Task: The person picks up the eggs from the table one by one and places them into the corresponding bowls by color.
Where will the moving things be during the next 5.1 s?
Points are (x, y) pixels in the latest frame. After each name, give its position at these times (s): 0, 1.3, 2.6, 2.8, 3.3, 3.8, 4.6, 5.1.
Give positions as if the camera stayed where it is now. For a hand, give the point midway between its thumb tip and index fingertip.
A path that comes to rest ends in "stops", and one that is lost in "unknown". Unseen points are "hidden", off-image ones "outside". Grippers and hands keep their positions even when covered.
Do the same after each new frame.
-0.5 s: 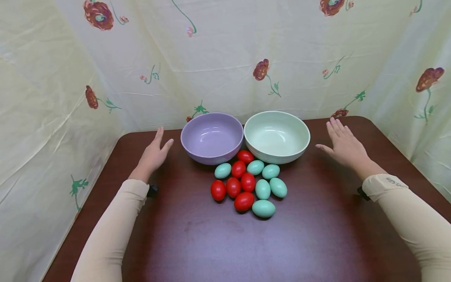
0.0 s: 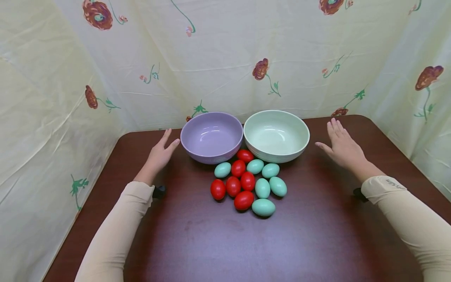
left hand: (171, 133) (178, 135) (179, 137) stops
right hand: (323, 133) (316, 140) (304, 154) (302, 158) (296, 162) (290, 166) (283, 176) (280, 180)

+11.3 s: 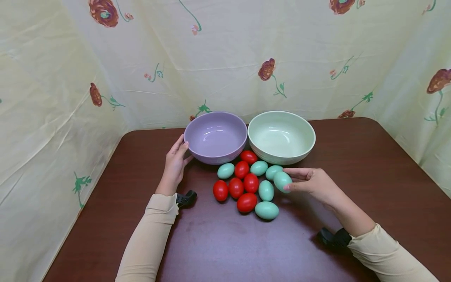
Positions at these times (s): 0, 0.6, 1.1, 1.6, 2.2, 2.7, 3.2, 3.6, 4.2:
mint green egg: (283, 182) (282, 167) (284, 155) (278, 150) (267, 139) (262, 133) (258, 128) (250, 120) (233, 119)
right hand: (283, 179) (283, 165) (285, 152) (278, 147) (266, 136) (261, 130) (257, 124) (249, 117) (231, 116)

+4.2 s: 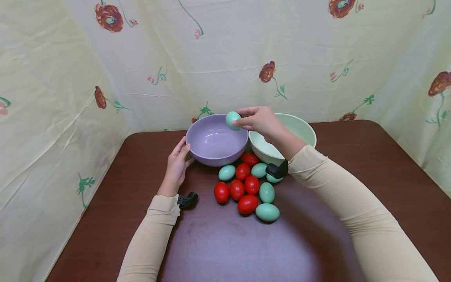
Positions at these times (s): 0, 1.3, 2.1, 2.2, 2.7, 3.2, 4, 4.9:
mint green egg: (234, 121) (212, 125) (207, 139) (206, 139) (207, 143) (206, 146) (207, 149) (207, 150)
right hand: (232, 118) (210, 123) (205, 138) (205, 139) (204, 143) (204, 146) (204, 150) (204, 151)

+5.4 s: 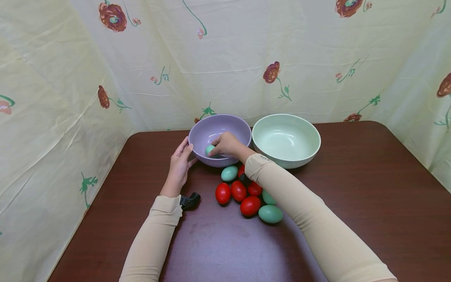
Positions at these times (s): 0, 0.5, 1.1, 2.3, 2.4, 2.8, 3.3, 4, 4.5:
right hand: (208, 151) (208, 152) (208, 152) (213, 135) (216, 135) (235, 143) (254, 166) (264, 197) (270, 207)

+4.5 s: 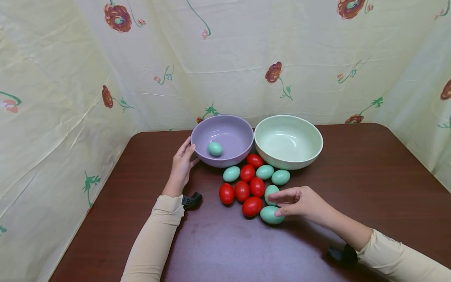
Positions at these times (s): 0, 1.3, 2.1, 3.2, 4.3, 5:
mint green egg: (272, 215) (272, 220) (270, 220) (260, 187) (232, 142) (225, 130)
right hand: (271, 206) (269, 221) (269, 220) (259, 186) (229, 139) (223, 127)

